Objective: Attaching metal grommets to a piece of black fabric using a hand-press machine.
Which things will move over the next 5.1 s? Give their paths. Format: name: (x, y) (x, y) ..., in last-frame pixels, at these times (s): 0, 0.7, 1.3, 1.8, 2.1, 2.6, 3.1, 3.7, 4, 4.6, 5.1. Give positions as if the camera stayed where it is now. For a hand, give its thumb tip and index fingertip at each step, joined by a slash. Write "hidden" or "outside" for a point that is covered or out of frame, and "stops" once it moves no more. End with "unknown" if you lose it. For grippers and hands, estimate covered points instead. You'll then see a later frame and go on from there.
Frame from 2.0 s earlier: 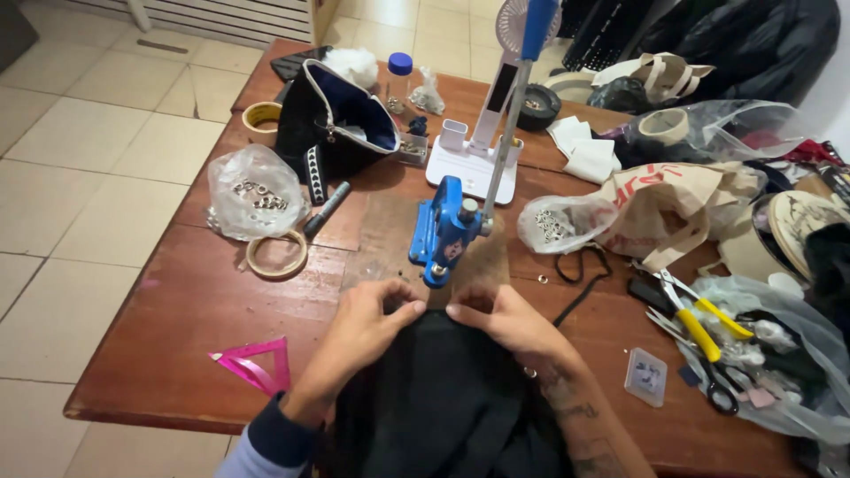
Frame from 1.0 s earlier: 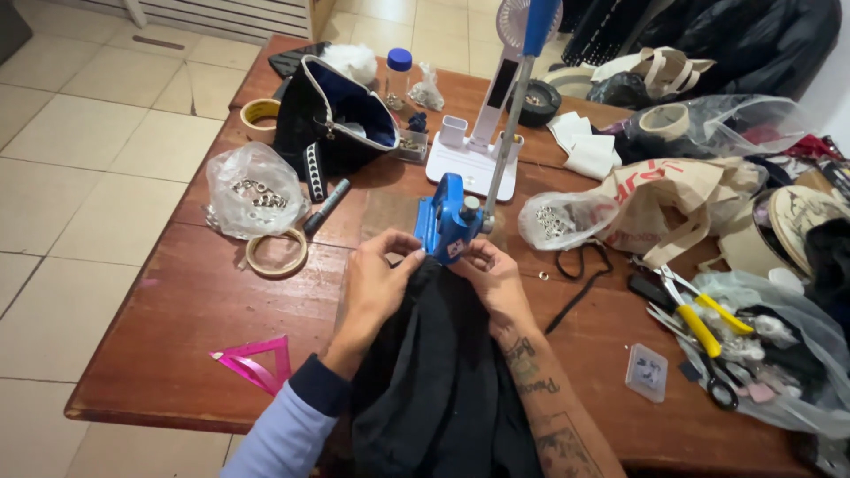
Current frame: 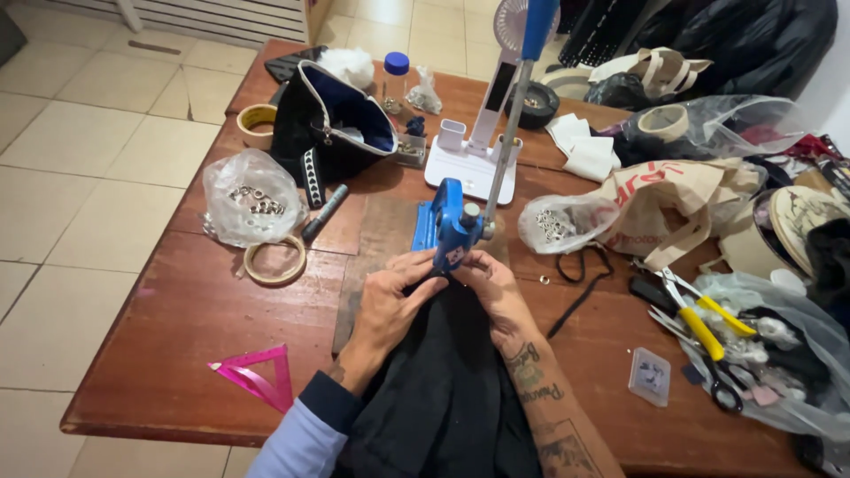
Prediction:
black fabric garment: (438, 385) (457, 386) (438, 387) (417, 390) (426, 390) (429, 390) (428, 394) (435, 384) (428, 385) (415, 386) (443, 397)
blue-handled press lever: (517, 106) (517, 106) (517, 106) (517, 106) (517, 106) (517, 106) (517, 106) (515, 98) (512, 274) (497, 345) (517, 109)
left hand: (443, 281)/(446, 259) (440, 283)/(441, 262) (429, 286)/(430, 263) (425, 286)/(428, 262) (427, 286)/(431, 262) (429, 287)/(432, 259) (430, 288)/(429, 259) (430, 291)/(429, 263) (424, 291)/(427, 264) (427, 294)/(427, 268) (432, 290)/(431, 262)
right hand: (449, 267)/(455, 260) (549, 235)/(547, 228) (542, 222)/(547, 216) (431, 283)/(430, 279) (435, 285)/(435, 278) (425, 285)/(431, 268) (417, 286)/(430, 268) outside (517, 291)/(507, 381) (463, 426)/(471, 450) outside

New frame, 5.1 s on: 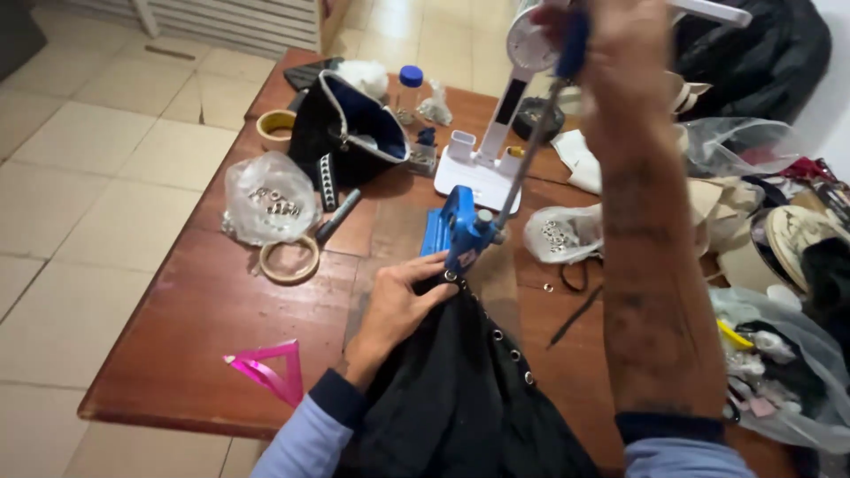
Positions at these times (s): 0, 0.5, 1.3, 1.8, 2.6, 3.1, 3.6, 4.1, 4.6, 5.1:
black fabric garment: (458, 396) (450, 390) outside (453, 428) (466, 379) (467, 380) (452, 407) (432, 369) (431, 362) (433, 376)
silver metal grommet: (547, 287) (547, 287) (547, 287) (547, 287) (553, 272) (460, 270) (450, 270) hidden hidden hidden
left hand: (450, 291)/(449, 264) (420, 274)/(419, 277) outside (395, 372)/(399, 343) (448, 371)/(455, 347) (429, 347)/(434, 334) (465, 328)/(453, 325) (426, 261)/(424, 264) (428, 257)/(421, 259) (463, 280)/(459, 258)
right hand: outside (467, 270)/(466, 283) outside (533, 367)/(523, 373) (555, 274)/(557, 269) (469, 274)/(473, 269) (496, 335)/(499, 327) (478, 261)/(476, 261) (462, 257)/(467, 259) (465, 261)/(468, 262)

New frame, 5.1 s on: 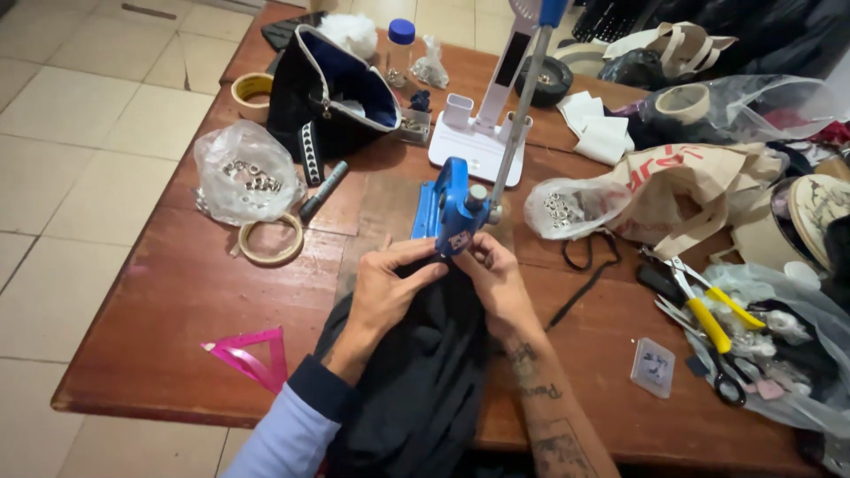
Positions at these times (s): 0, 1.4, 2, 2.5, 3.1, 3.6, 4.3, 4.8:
black fabric garment: (414, 374) (413, 375) (412, 383) (408, 381) (403, 384) (399, 386) (401, 379) (399, 379)
silver grommet washer: hidden (576, 202) (573, 207) (472, 265) (448, 265) (429, 265) (423, 265) hidden
left hand: (447, 270)/(442, 246) (441, 273)/(437, 251) (438, 278)/(434, 256) stops
right hand: (449, 249)/(453, 249) (574, 210)/(575, 195) (572, 209)/(576, 204) (468, 267)/(471, 259) (436, 268)/(437, 260) (436, 272)/(438, 266) (419, 269)/(430, 272) (420, 273)/(432, 278)

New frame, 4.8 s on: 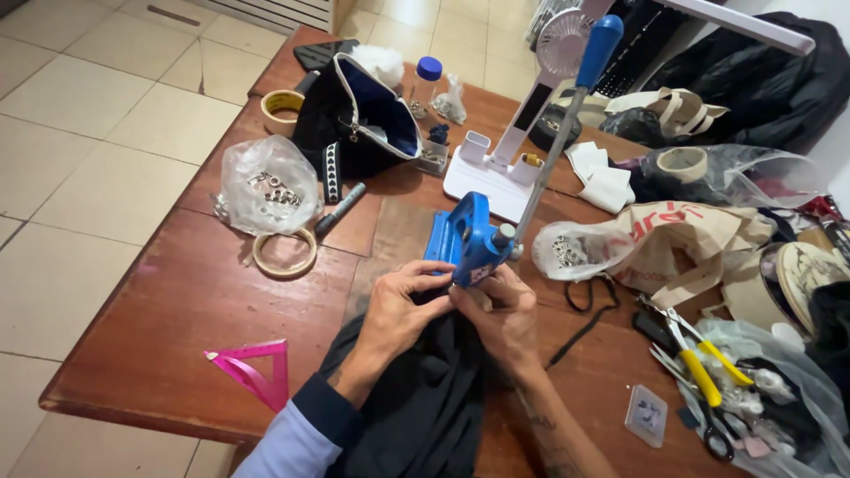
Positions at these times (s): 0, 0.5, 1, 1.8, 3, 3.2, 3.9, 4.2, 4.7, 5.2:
black fabric garment: (418, 398) (417, 402) (427, 401) (420, 406) (414, 409) (414, 410) (418, 402) (419, 407) (405, 400) outside
blue-handled press lever: (566, 122) (566, 122) (566, 122) (566, 122) (552, 317) (519, 336) (550, 329) (565, 125) (554, 128) (554, 128)
silver grommet washer: hidden hidden hidden (456, 283) (455, 283) (455, 283) (455, 283) (455, 283) (451, 291) (572, 455)
left hand: (459, 304)/(459, 275) (454, 299)/(454, 274) (460, 304)/(460, 276) (461, 303)/(460, 273) (448, 306)/(450, 279) (446, 302)/(449, 281) (450, 305)/(450, 280) (456, 308)/(454, 274) (431, 280)/(432, 281) (379, 462)/(375, 451)
right hand: (447, 295)/(459, 301) (440, 291)/(456, 286) (452, 294)/(465, 291) (448, 296)/(463, 307) (628, 355)/(572, 388) (559, 460)/(519, 459) (604, 368)/(561, 417) (675, 56)/(611, 29) (475, 293)/(471, 292) (618, 460)/(597, 433)

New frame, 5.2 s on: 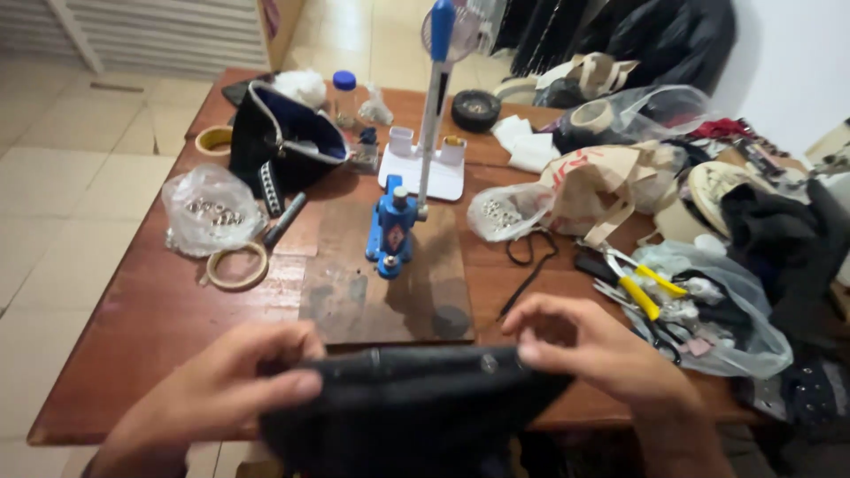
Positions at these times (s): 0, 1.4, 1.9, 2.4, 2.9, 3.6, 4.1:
black fabric garment: (412, 405) (382, 377) (368, 369) (400, 377) (406, 395) (411, 369) (409, 364)
silver grommet washer: (487, 362) hidden hidden (438, 325) stops
handful of silver grommets: hidden hidden hidden (242, 210) (385, 315) (488, 254) (489, 255)
left hand: (311, 394)/(308, 387) (335, 330)/(335, 319) (327, 326)/(327, 312) (326, 336)/(323, 321) (330, 327)/(329, 313) (333, 321)/(329, 299) (329, 325)/(326, 301)
right hand: (523, 356)/(509, 342) (227, 223)/(215, 216) (223, 221)/(232, 221) (250, 214)/(247, 208) (390, 316)/(378, 307) (494, 256)/(491, 242) (505, 263)/(502, 251)

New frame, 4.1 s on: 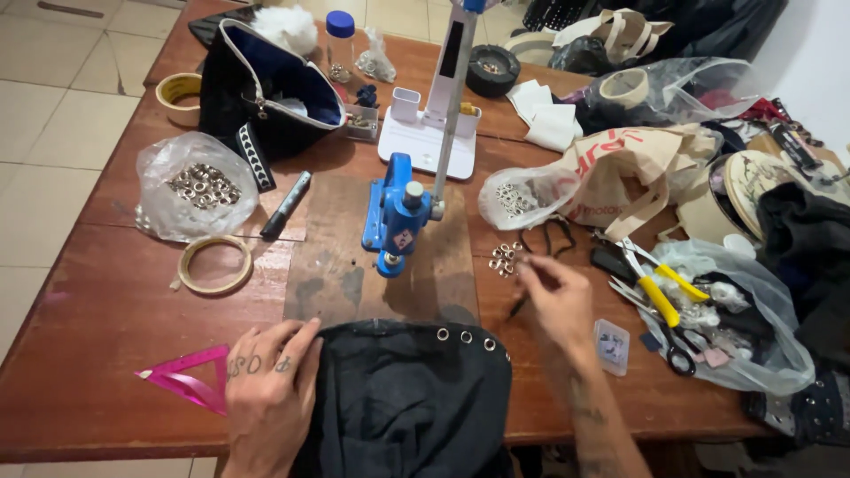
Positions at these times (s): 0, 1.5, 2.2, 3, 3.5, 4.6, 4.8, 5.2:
black fabric garment: (412, 398) (410, 417) (392, 376) stops
silver metal grommet: (519, 262) (391, 263) (391, 263) hidden hidden hidden hidden hidden
left hand: (317, 348)/(315, 321) (390, 339)/(389, 324) (375, 277)/(372, 268) (359, 245)/(362, 243) (366, 259)/(361, 249) (406, 272)/(395, 243) stops
right hand: (522, 272)/(518, 257) (439, 337)/(440, 309) (411, 271)/(411, 271) (415, 249)/(418, 253) (413, 253)/(416, 254) (407, 244)/(402, 249) (406, 244)/(406, 251) (408, 248)/(414, 252)

